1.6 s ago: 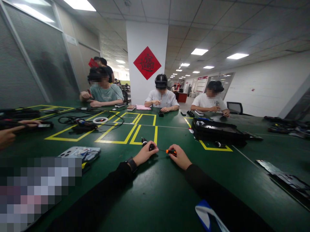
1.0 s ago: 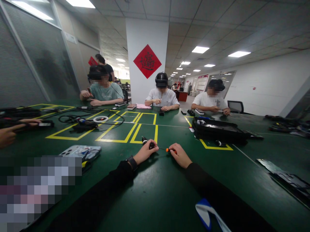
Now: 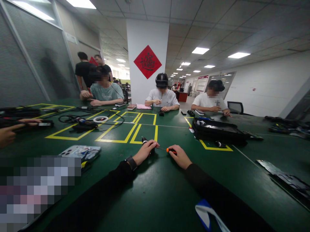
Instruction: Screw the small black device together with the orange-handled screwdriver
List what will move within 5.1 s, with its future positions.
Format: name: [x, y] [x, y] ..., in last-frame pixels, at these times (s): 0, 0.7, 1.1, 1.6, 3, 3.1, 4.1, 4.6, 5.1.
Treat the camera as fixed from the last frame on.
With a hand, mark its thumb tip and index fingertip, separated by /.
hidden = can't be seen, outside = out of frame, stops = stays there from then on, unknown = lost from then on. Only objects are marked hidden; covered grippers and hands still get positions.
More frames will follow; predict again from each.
left hand: [157, 143]/[159, 145] [158, 148]/[157, 146] [158, 147]/[156, 146] [158, 147]/[156, 146] [158, 148]/[156, 146] [158, 147]/[156, 146] [157, 147]/[156, 146] [157, 147]/[156, 146] [157, 150]/[156, 146]

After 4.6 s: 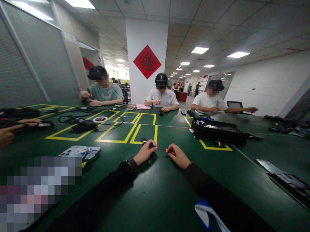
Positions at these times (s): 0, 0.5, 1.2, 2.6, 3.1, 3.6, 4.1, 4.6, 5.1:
small black device: [151, 146] [152, 146] [150, 146] [157, 147] [167, 146] [175, 143] [172, 145] [184, 147] [238, 153]
left hand: [157, 147]/[156, 146] [157, 150]/[156, 147] [157, 147]/[154, 146] [161, 152]/[161, 141] [160, 146]/[161, 137] [166, 143]/[167, 142] [160, 143]/[163, 143] [155, 150]/[160, 150] [152, 151]/[158, 149]
right hand: [169, 154]/[168, 151] [170, 153]/[167, 149] [171, 152]/[169, 149] [161, 163]/[156, 152] [166, 152]/[168, 141] [175, 146]/[177, 140] [171, 150]/[173, 141] [183, 150]/[184, 143] [237, 157]/[239, 151]

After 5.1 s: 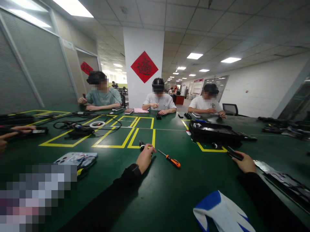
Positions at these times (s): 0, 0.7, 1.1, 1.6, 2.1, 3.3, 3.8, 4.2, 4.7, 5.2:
left hand: [150, 154]/[156, 152] [155, 153]/[158, 147] [162, 154]/[159, 148] [165, 156]/[161, 150] [165, 154]/[163, 150] [169, 164]/[169, 151] [168, 164]/[168, 151] [169, 165]/[168, 152] [169, 165]/[168, 153] [169, 166]/[169, 155]
right hand: [234, 158]/[236, 153] [231, 146]/[233, 142] [164, 159]/[164, 154] [165, 158]/[164, 157] [169, 155]/[166, 153] [214, 146]/[214, 145] [234, 151]/[233, 149] [235, 152]/[233, 151] [233, 154]/[233, 151] [233, 154]/[234, 150]

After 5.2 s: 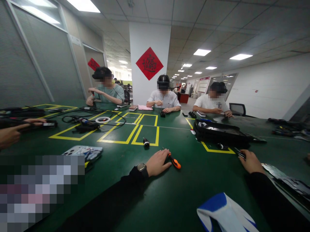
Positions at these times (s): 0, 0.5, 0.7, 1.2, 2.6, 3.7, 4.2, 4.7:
orange-handled screwdriver: [171, 158] [171, 158] [171, 158] [171, 158] [168, 152] stops
small black device: [146, 143] [146, 143] [146, 143] [146, 145] [154, 142] [154, 145] stops
left hand: [172, 164]/[172, 153] [172, 164]/[172, 154] [172, 164]/[172, 154] [145, 136]/[140, 140] [159, 144]/[155, 142] [158, 146]/[159, 142] [159, 147]/[159, 147] [160, 147]/[159, 146]
right hand: [239, 156]/[241, 151] [240, 157]/[241, 151] [241, 157]/[242, 151] [205, 150]/[204, 148] [170, 155]/[169, 159] [170, 156]/[170, 154] [171, 157]/[168, 154] [171, 156]/[170, 154]

